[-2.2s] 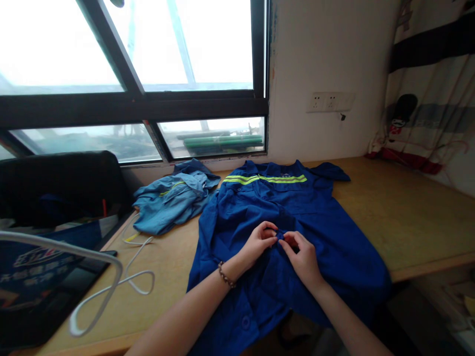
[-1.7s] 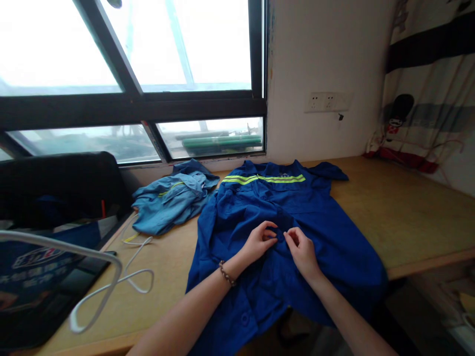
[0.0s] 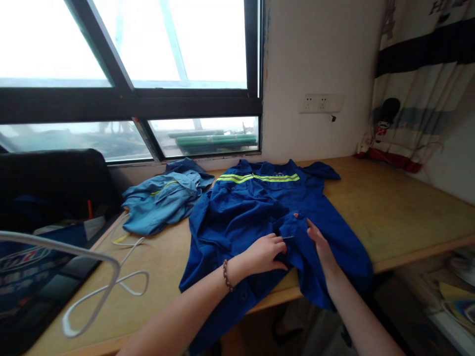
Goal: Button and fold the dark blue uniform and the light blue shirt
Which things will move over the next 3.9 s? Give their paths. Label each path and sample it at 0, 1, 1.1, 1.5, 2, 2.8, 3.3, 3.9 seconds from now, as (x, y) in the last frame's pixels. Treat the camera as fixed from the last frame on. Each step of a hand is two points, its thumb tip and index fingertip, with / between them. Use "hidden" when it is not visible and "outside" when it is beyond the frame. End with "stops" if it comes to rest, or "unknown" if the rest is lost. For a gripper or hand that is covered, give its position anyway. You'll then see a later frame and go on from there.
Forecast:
left hand: (288, 271)/(286, 256) (289, 264)/(290, 257) (289, 264)/(289, 256) (291, 260)/(290, 252) (288, 247)/(289, 239) (284, 241)/(281, 240) (284, 244)/(283, 245) (278, 240)/(281, 240)
right hand: (303, 231)/(293, 217) (299, 239)/(297, 225) (296, 245)/(293, 230) (293, 243)/(289, 227) (279, 223)/(278, 220) (289, 229)/(284, 235) (285, 235)/(284, 235) (287, 236)/(284, 237)

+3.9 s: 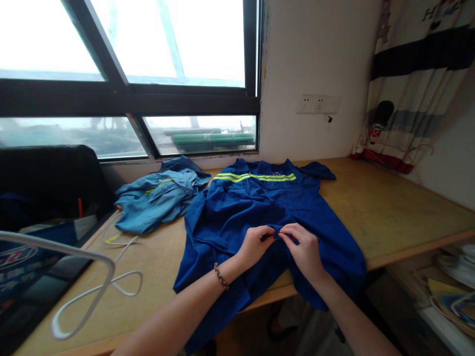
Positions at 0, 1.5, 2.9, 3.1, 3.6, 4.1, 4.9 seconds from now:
left hand: (274, 238)/(277, 238) (276, 235)/(270, 233) (276, 242)/(277, 241) (276, 241)/(276, 243) (272, 237)/(275, 236) (276, 240)/(275, 239) (265, 221)/(267, 222)
right hand: (283, 234)/(280, 235) (282, 244)/(278, 241) (286, 244)/(283, 243) (285, 246)/(282, 244) (284, 243)/(278, 239) (286, 240)/(279, 232) (288, 248)/(285, 234)

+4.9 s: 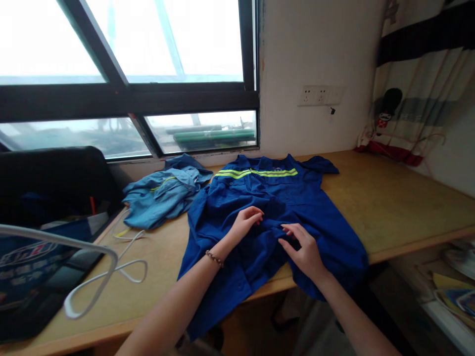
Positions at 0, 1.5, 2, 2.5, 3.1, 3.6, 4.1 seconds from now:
dark blue uniform jacket with yellow reflective stripe: (273, 215) hidden (284, 239) (284, 232) (280, 228) (278, 222) (280, 220)

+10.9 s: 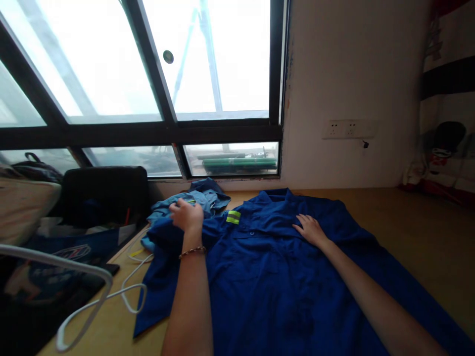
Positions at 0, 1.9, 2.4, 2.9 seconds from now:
dark blue uniform jacket with yellow reflective stripe: (293, 274) (292, 271) (292, 269) (291, 263)
left hand: (198, 204)/(184, 200) (235, 211)/(238, 209) (230, 214)/(226, 204) (234, 200)/(234, 202)

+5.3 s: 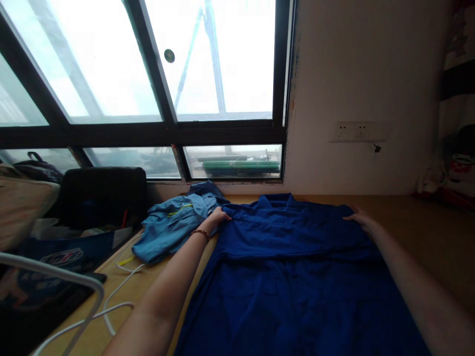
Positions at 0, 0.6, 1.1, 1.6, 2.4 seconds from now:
dark blue uniform jacket with yellow reflective stripe: (291, 276) (297, 260) (303, 334) outside outside
right hand: (343, 216)/(352, 205) (378, 162)/(389, 147) (461, 321)/(455, 278) outside/(443, 308) outside

